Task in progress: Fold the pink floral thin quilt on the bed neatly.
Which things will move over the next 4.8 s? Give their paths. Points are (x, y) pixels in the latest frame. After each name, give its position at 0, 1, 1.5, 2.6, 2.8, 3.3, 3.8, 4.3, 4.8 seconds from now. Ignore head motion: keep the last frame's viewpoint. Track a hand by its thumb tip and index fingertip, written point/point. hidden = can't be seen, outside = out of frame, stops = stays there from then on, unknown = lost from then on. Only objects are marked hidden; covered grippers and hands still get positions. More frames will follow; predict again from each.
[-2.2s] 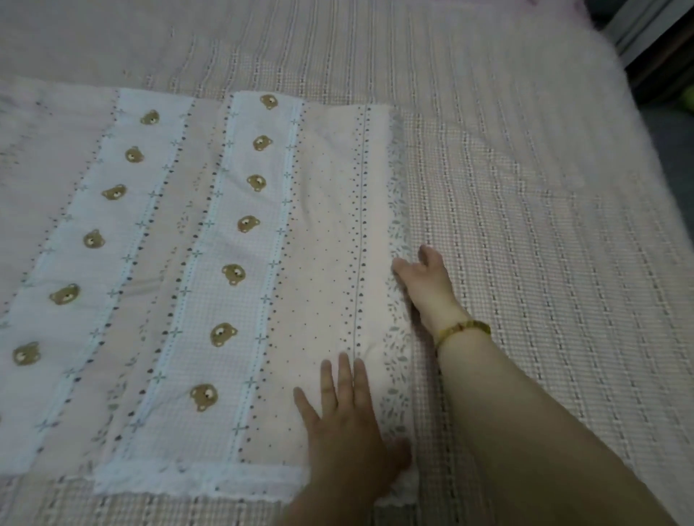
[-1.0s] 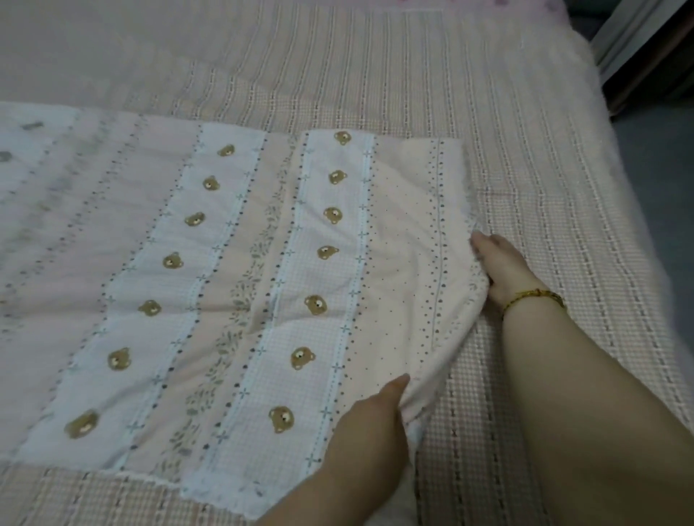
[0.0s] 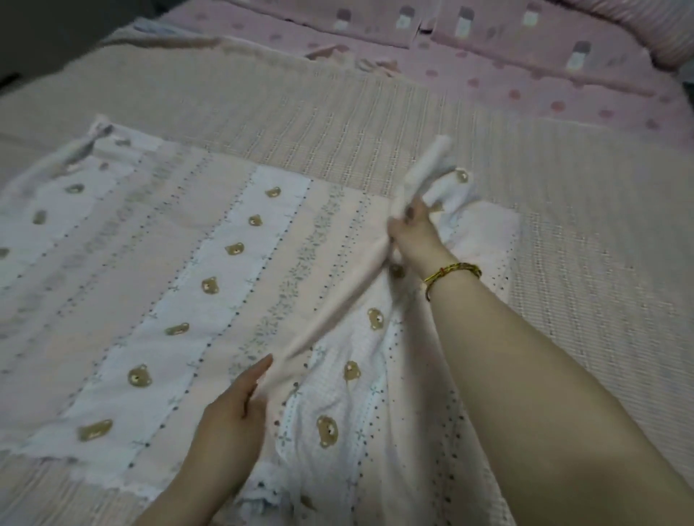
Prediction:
pink floral quilt with bear print: (239, 314) (290, 326) (322, 326) (287, 322) (284, 329) (296, 332) (315, 345) (294, 347) (118, 274)
left hand: (259, 377)/(273, 344) (300, 412)/(262, 370) (359, 321)/(330, 287) (299, 408)/(284, 388) (290, 411)/(251, 376) outside/(451, 458) (487, 504)/(480, 447) (448, 478)/(498, 461) (78, 325)/(96, 293)
right hand: (393, 216)/(410, 193) (453, 417)/(492, 397) (495, 366)/(517, 356) (455, 380)/(470, 374) (466, 413)/(469, 405) (476, 318)/(476, 317) (520, 308)/(512, 297) (564, 259)/(551, 243) (263, 160)/(252, 158)

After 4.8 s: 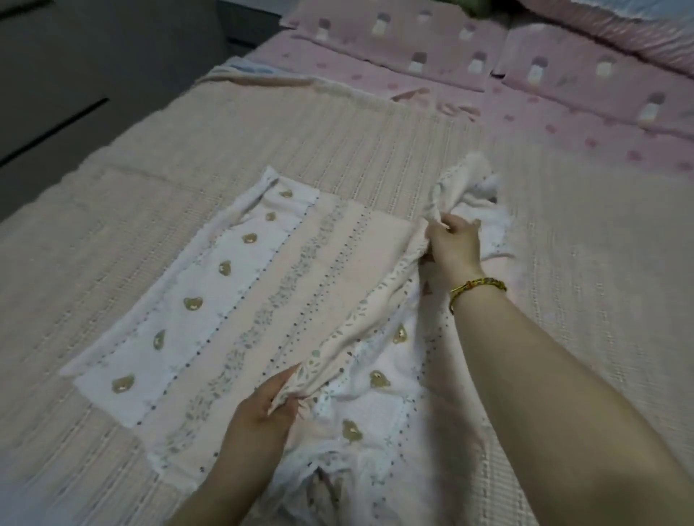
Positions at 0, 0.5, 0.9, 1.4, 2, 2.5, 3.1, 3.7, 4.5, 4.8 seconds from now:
pink floral quilt with bear print: (309, 331) (293, 333) (301, 334) (297, 325) (273, 280) (277, 279) (258, 265) (264, 273) (379, 341) (376, 338)
left hand: (290, 383)/(297, 350) (268, 395)/(248, 362) (304, 398)/(284, 390) (269, 333)/(243, 313) (194, 266)/(178, 260) (191, 262)/(184, 263) (192, 262)/(186, 262) (183, 248)/(184, 248) (427, 403)/(412, 367) (395, 381)/(399, 379)
right hand: (430, 225)/(419, 222) (390, 331)/(416, 306) (439, 360)/(474, 358) (356, 313)/(374, 283) (257, 177)/(260, 181) (260, 175)/(269, 177) (247, 182)/(251, 184) (320, 140)/(300, 141) (490, 272)/(486, 282) (465, 253)/(463, 260)

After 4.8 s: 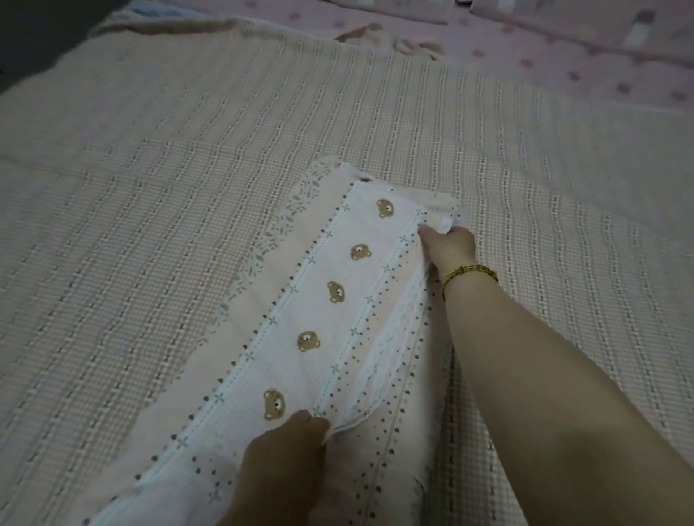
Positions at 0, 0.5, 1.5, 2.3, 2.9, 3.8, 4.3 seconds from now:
pink floral quilt with bear print: (314, 347) (314, 328) (277, 420) (292, 404) (321, 329) (302, 403) outside
left hand: (333, 410)/(343, 401) (382, 421)/(387, 388) outside (225, 378)/(198, 324) (254, 300)/(237, 274) outside/(151, 502) outside
right hand: (426, 224)/(425, 233) (420, 216)/(435, 215) outside (398, 370)/(420, 357) (405, 208)/(409, 206) outside outside

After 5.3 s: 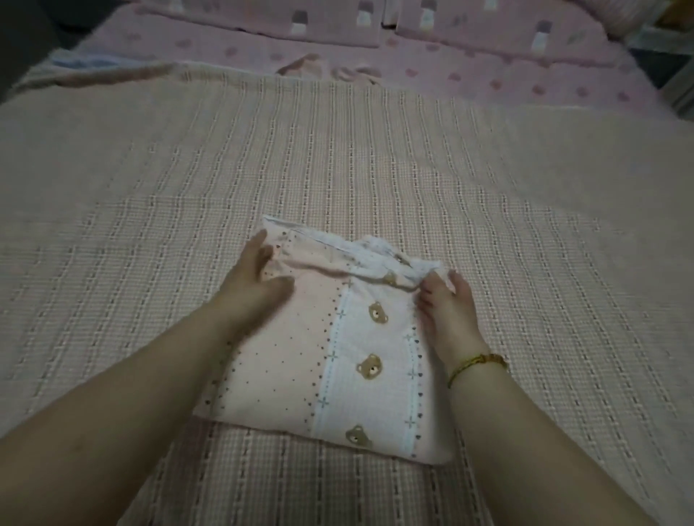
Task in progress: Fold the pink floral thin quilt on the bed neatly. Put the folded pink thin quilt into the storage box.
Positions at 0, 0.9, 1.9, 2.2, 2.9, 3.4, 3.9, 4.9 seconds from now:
pink floral quilt with bear print: (331, 347) (338, 346) (333, 384) (201, 482) hidden hidden hidden outside
left hand: (295, 271)/(268, 232) (341, 272)/(334, 241) (256, 372)/(232, 353) outside unknown
right hand: (421, 272)/(431, 267) (358, 276)/(377, 247) (411, 381)/(423, 365) outside/(297, 444) unknown

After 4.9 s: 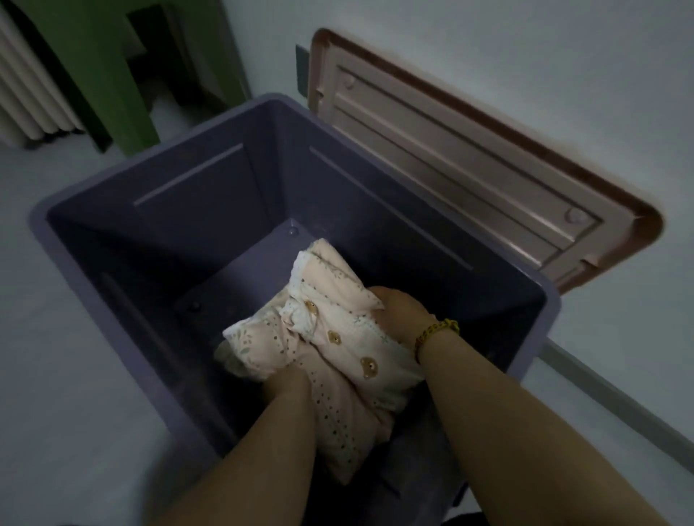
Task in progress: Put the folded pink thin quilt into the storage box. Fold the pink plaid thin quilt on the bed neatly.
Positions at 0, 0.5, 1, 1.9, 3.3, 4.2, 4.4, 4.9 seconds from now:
pink floral quilt with bear print: (325, 352) (332, 357) (331, 365) (262, 327) hidden hidden hidden hidden
right hand: (367, 301)/(359, 296) (362, 326)/(366, 287) (349, 350)/(375, 317) (224, 68)/(235, 80) unknown

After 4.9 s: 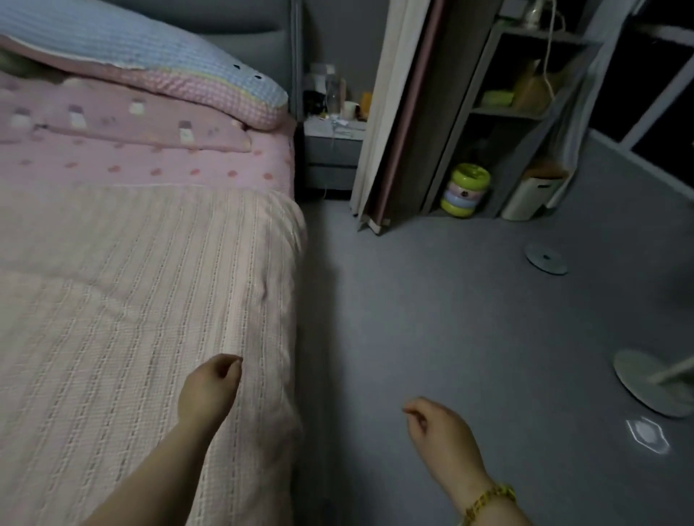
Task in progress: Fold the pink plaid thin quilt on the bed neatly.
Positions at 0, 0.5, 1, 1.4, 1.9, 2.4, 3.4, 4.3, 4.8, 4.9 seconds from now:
pink plaid thin quilt: (119, 325) (119, 325) (119, 325) (119, 325) (172, 189) (170, 197) (146, 244) (150, 244) (107, 282) (99, 293)
light blue sheet: outside outside outside outside outside outside (180, 251) (174, 220) stops
left hand: (236, 357)/(239, 356) (255, 274)/(253, 276) (244, 206)/(219, 200) (246, 222)/(223, 218) (244, 217)/(222, 215) (249, 197)/(249, 195) (234, 238)/(235, 237) (232, 239)/(236, 238) (215, 272)/(217, 273) (215, 281)/(216, 284)
right hand: (409, 406)/(398, 403) (371, 237)/(364, 237) (294, 196)/(291, 196) (269, 198)/(268, 195) (269, 189)/(261, 186) (287, 221)/(285, 209) (264, 250)/(264, 252) (251, 246)/(249, 240) (266, 263)/(262, 272) (270, 272)/(266, 283)

